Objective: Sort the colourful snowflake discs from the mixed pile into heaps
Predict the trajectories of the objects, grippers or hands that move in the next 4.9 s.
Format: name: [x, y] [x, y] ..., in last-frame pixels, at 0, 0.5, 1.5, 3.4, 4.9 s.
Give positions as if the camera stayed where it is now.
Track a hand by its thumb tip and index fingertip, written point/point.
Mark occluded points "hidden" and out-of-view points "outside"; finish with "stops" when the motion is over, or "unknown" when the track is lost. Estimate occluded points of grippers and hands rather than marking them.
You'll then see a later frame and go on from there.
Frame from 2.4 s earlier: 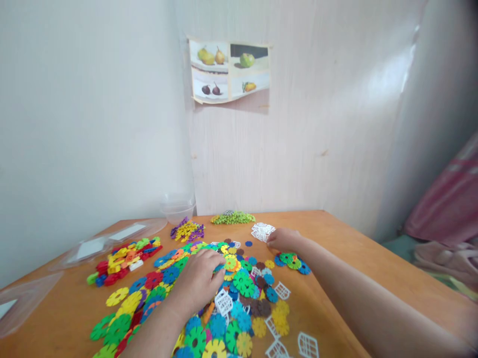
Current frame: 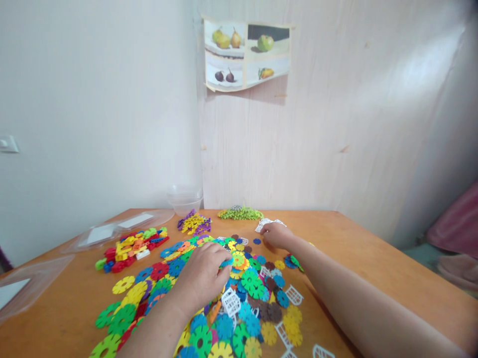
small white lattice piece: [243, 242] [243, 240] [266, 228] hidden hidden
left hand: [229, 266]/[233, 264] [230, 266]/[233, 265] [227, 267]/[231, 267] [228, 261]/[236, 256] [239, 258]/[238, 250]
right hand: [266, 237]/[261, 236] [246, 243]/[247, 242] [267, 233]/[267, 233] unknown

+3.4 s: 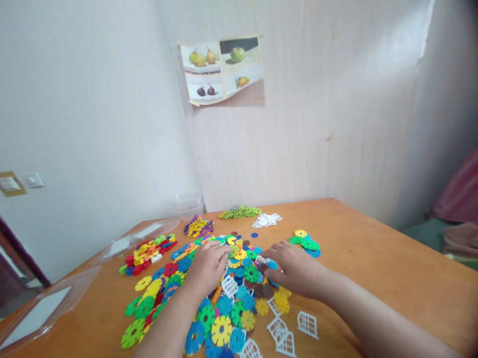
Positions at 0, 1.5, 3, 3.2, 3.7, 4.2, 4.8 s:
left hand: [227, 255]/[234, 250] [234, 250]/[235, 245] [234, 251]/[236, 250] [231, 249]/[234, 247] [230, 253]/[235, 240] [234, 258]/[240, 251] [234, 256]/[240, 253]

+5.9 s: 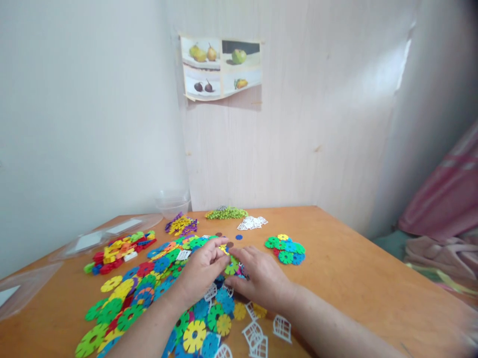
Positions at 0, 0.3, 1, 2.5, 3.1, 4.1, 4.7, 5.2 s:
lime green snowflake disc: [232, 265] [257, 242] hidden hidden hidden hidden hidden hidden
orange snowflake disc: hidden [222, 256] [222, 256] [281, 236] [283, 237] [283, 237] hidden hidden
yellow snowflake disc: hidden hidden hidden hidden hidden [249, 251] [282, 238] [281, 239]
left hand: [230, 256]/[229, 241] [221, 247]/[219, 237] [215, 256]/[221, 244] [218, 253]/[222, 245] [223, 265]/[225, 264] [227, 254]/[227, 246] [215, 251]/[218, 250] [223, 263]/[230, 251]
right hand: [229, 282]/[228, 256] [257, 249]/[257, 238] [272, 243]/[271, 234] [278, 239]/[281, 234] [258, 251]/[256, 244] [249, 257]/[247, 245] [284, 244]/[281, 235] [242, 260]/[235, 245]

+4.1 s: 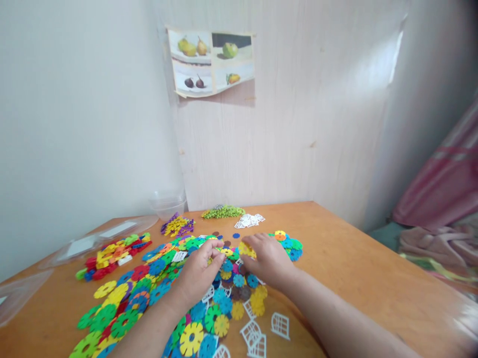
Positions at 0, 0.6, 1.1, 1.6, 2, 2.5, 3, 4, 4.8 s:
yellow snowflake disc: [246, 250] [279, 235] [278, 237] [278, 237] [278, 237] hidden hidden hidden hidden
green snowflake disc: hidden hidden hidden [223, 258] [223, 261] [266, 235] hidden hidden hidden
yellow snowflake disc: hidden hidden hidden hidden hidden [219, 252] [217, 254] [279, 234] [283, 237]
left hand: [223, 253]/[224, 246] [212, 251]/[214, 250] [220, 263]/[227, 251] [217, 264]/[227, 253] [220, 262]/[223, 264] [216, 254]/[219, 255] [216, 255]/[220, 249] [209, 244]/[209, 242] [226, 273]/[230, 261]
right hand: [246, 256]/[244, 244] [281, 241]/[278, 232] [239, 259]/[232, 244] [237, 266]/[227, 260] [233, 260]/[223, 260] [269, 231]/[264, 228] [287, 231]/[285, 230] [278, 237]/[283, 230] [243, 280]/[244, 265]

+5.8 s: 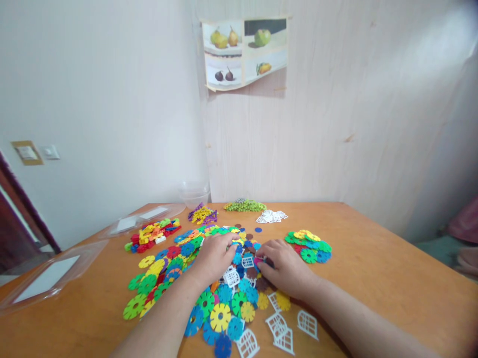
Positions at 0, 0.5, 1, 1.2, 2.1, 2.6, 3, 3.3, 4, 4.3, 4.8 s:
white lattice window piece: [247, 262] [247, 262] [253, 269] [255, 265] [258, 261] stops
blue snowflake disc: hidden hidden hidden hidden [248, 258] [298, 234] [304, 241] [304, 242] hidden hidden hidden
left hand: [236, 246]/[241, 239] [240, 253]/[248, 252] [239, 264]/[249, 261] [243, 265]/[248, 266] [242, 259]/[243, 264] [239, 253]/[240, 258] [230, 242]/[233, 240] [219, 235]/[223, 233] [219, 241]/[222, 231] [219, 240]/[221, 238] [224, 235]/[224, 232]
right hand: [260, 265]/[257, 260] [256, 274]/[255, 268] [256, 280]/[255, 267] [258, 273]/[256, 263] [257, 261]/[254, 261] [303, 229]/[304, 237] [309, 236]/[312, 237] [306, 233]/[307, 232] [298, 243]/[297, 238] [302, 243]/[298, 239] [284, 238]/[280, 231]

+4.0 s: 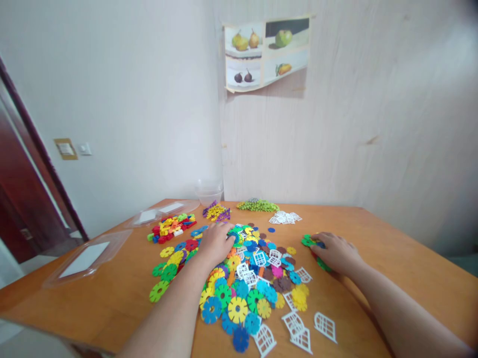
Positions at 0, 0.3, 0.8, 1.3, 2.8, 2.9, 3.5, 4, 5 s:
blue snowflake disc: hidden hidden [241, 233] [268, 255] hidden hidden hidden hidden hidden
green snowflake disc: hidden hidden hidden hidden [251, 236] [261, 244] [306, 233] hidden hidden
left hand: [234, 237]/[236, 228] [233, 237]/[235, 234] [239, 231]/[239, 229] [267, 249]/[263, 245] [249, 234]/[248, 229] [257, 239]/[256, 233] [246, 230]/[244, 228] [230, 230]/[231, 226] [238, 231]/[238, 233]
right hand: [312, 245]/[311, 240] [316, 246]/[312, 241] [299, 239]/[295, 232] [269, 269]/[266, 250] [282, 251]/[279, 230] [272, 263]/[269, 236] [305, 238]/[309, 234] [316, 239]/[321, 234] [292, 244]/[290, 236]

